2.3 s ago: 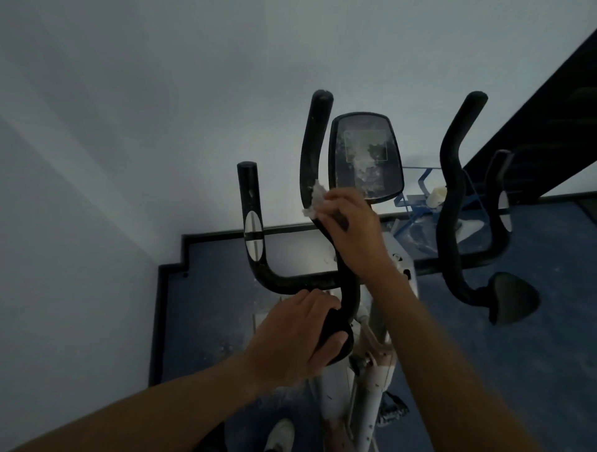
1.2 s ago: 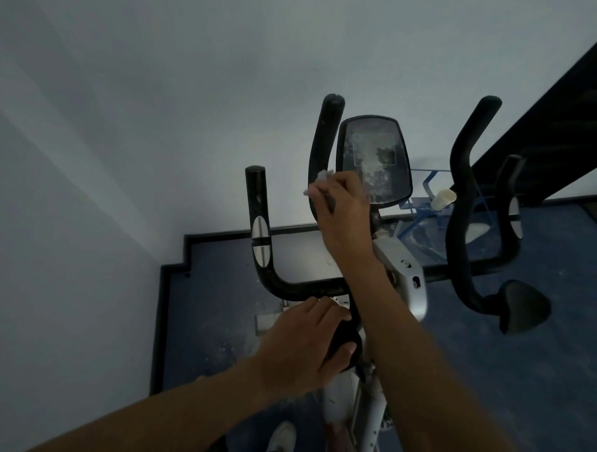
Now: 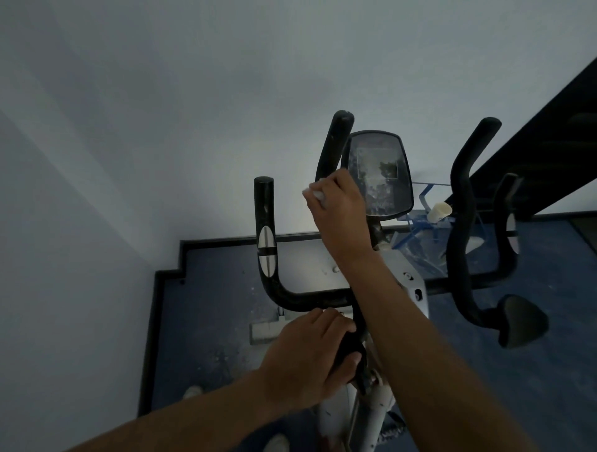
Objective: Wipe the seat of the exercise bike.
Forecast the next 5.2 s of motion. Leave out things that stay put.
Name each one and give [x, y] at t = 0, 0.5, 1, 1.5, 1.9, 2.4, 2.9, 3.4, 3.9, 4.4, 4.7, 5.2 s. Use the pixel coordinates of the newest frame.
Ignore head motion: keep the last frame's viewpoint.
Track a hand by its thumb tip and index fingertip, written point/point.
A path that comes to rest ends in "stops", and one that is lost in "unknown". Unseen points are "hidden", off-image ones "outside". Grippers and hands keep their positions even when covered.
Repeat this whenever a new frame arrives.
thin white towel: [316, 195] [323, 200] [340, 203] [338, 187] [332, 174] [337, 165] [339, 168] [345, 101] [329, 154] [341, 196] [335, 182] [359, 253]
right hand: [310, 190]/[314, 192] [322, 209]/[323, 208] [340, 206]/[343, 205] [342, 186]/[345, 185] [332, 179]/[336, 180] [341, 156]/[345, 161] [355, 139]/[352, 129] [341, 95]/[343, 93] [328, 159]/[331, 158] [344, 198]/[343, 198] [339, 165]/[339, 171] [358, 257]/[362, 256]

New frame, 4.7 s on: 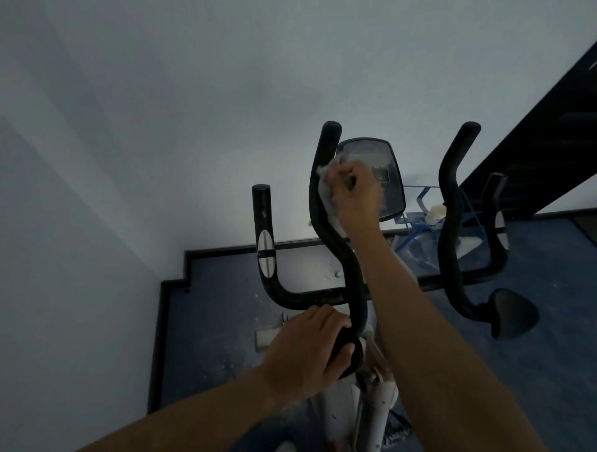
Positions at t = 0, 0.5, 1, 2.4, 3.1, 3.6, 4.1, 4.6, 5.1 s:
thin white towel: [327, 186] [352, 252] [379, 302] [251, 202] [254, 193] [261, 220] [284, 225] [274, 206] [267, 210]
left hand: [353, 342]/[348, 325] [355, 341]/[348, 325] [388, 337]/[387, 301] [256, 173]/[263, 174] [254, 200]/[255, 185] [260, 226]/[266, 214] [281, 225]/[283, 220] [282, 208]/[277, 201] [259, 209]/[263, 204]
right hand: [330, 171]/[331, 176] [351, 256]/[355, 255] [389, 299]/[391, 298] [353, 270]/[357, 238] stops

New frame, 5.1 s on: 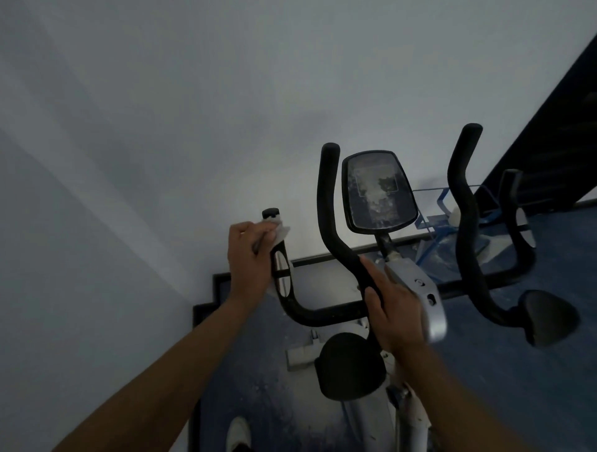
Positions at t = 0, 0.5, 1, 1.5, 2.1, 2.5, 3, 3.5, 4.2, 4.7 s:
thin white towel: [277, 232] [289, 264] [274, 343] [314, 316] [335, 316] [347, 320] [348, 325] [310, 344] [254, 407] outside
left hand: [270, 232]/[273, 227] [289, 268]/[288, 264] [303, 301]/[303, 296] [306, 346]/[316, 308] [322, 327]/[332, 307] [336, 329]/[350, 326] [348, 323]/[352, 320] [357, 296]/[350, 299] [276, 379]/[279, 356] outside
right hand: [369, 284]/[368, 253] [369, 285]/[368, 253] [372, 285]/[369, 255] [372, 286]/[369, 255] [378, 280]/[370, 256] [378, 280]/[369, 256] [379, 281]/[371, 257] [378, 282]/[373, 260] outside/[401, 428] outside

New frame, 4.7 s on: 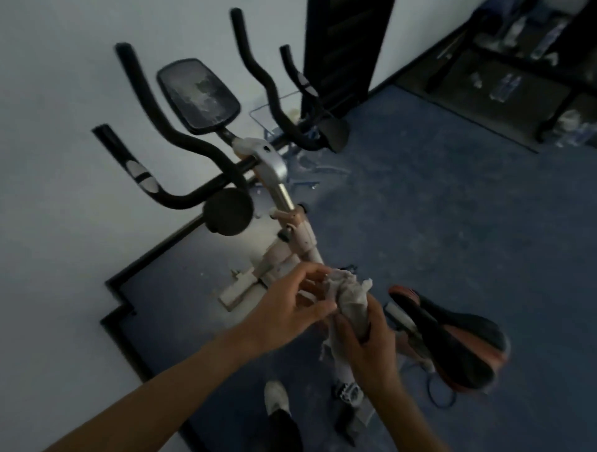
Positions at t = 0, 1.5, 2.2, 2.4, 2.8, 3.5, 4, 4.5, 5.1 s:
thin white towel: [347, 298] [476, 383] [467, 362] [473, 371] [464, 362] [445, 341] [482, 380] [467, 379] [458, 359]
left hand: [334, 303]/[331, 272] [426, 328]/[424, 295] [428, 328]/[424, 298] [428, 328]/[425, 299] [428, 327]/[424, 297] [428, 325]/[424, 296] [417, 320]/[421, 291] [408, 312]/[417, 290] [394, 309]/[396, 283]
right hand: [332, 311]/[348, 290] [480, 388]/[486, 383] [472, 365]/[476, 360] [476, 375]/[480, 369] [466, 367]/[469, 357] [442, 346]/[453, 339] [439, 330]/[443, 320] [415, 327]/[419, 317] [404, 313]/[406, 297]

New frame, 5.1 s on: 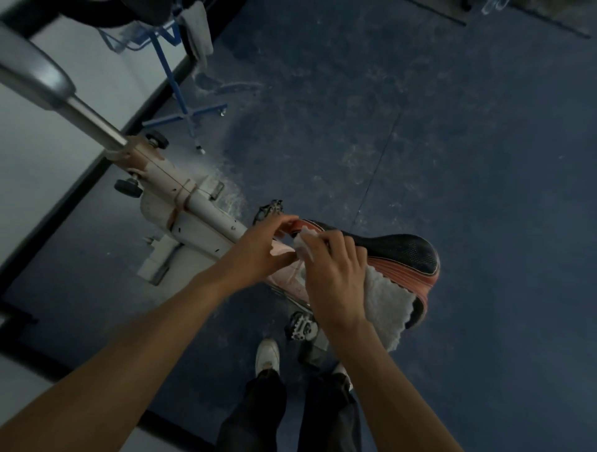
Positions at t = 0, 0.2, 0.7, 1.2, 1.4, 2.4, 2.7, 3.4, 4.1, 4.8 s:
thin white towel: [381, 300] [404, 320] [388, 299] [395, 280] [400, 285] [430, 264] [392, 255] [415, 266] [371, 243] [347, 224]
left hand: [300, 254]/[298, 218] [304, 246]/[299, 216] [323, 243]/[292, 221] [375, 289]/[352, 272] [368, 292]/[352, 272] [382, 292]/[357, 272] [380, 294]/[357, 272] [380, 294]/[355, 274] [379, 296]/[356, 272] [377, 296]/[349, 273]
right hand: [311, 256]/[309, 235] [330, 281]/[324, 262] [395, 306]/[391, 287] [400, 277]/[394, 265] [405, 281]/[401, 269] [432, 265]/[419, 255] [394, 256]/[380, 251] [419, 275]/[403, 265] [369, 250]/[369, 249] [335, 224]/[337, 222]

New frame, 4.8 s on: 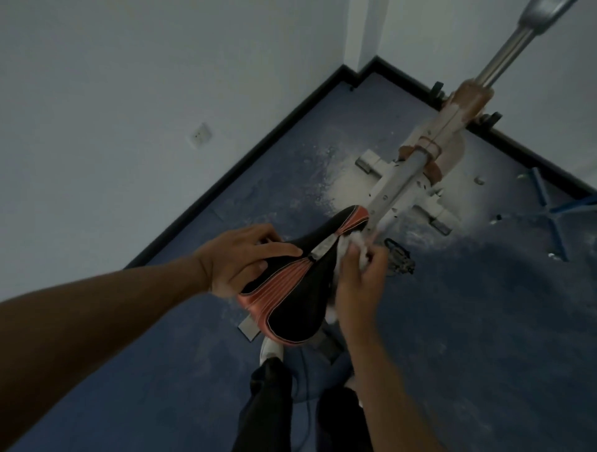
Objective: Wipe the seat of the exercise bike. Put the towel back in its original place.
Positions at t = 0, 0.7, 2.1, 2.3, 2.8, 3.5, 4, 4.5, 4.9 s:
thin white towel: [349, 256] [311, 314] [239, 273] [239, 261] [250, 235] [253, 298] [299, 377] outside outside
left hand: [269, 259]/[300, 244] [266, 260]/[297, 245] [227, 250]/[235, 237] [230, 267]/[241, 253] [335, 226]/[348, 202] [250, 322]/[263, 286] [288, 355]/[284, 293] unknown
right hand: [352, 242]/[354, 246] [314, 309]/[317, 319] [297, 282]/[308, 257] [298, 282]/[308, 258] [300, 283]/[309, 260] [305, 284]/[305, 266] [340, 365]/[321, 320] unknown

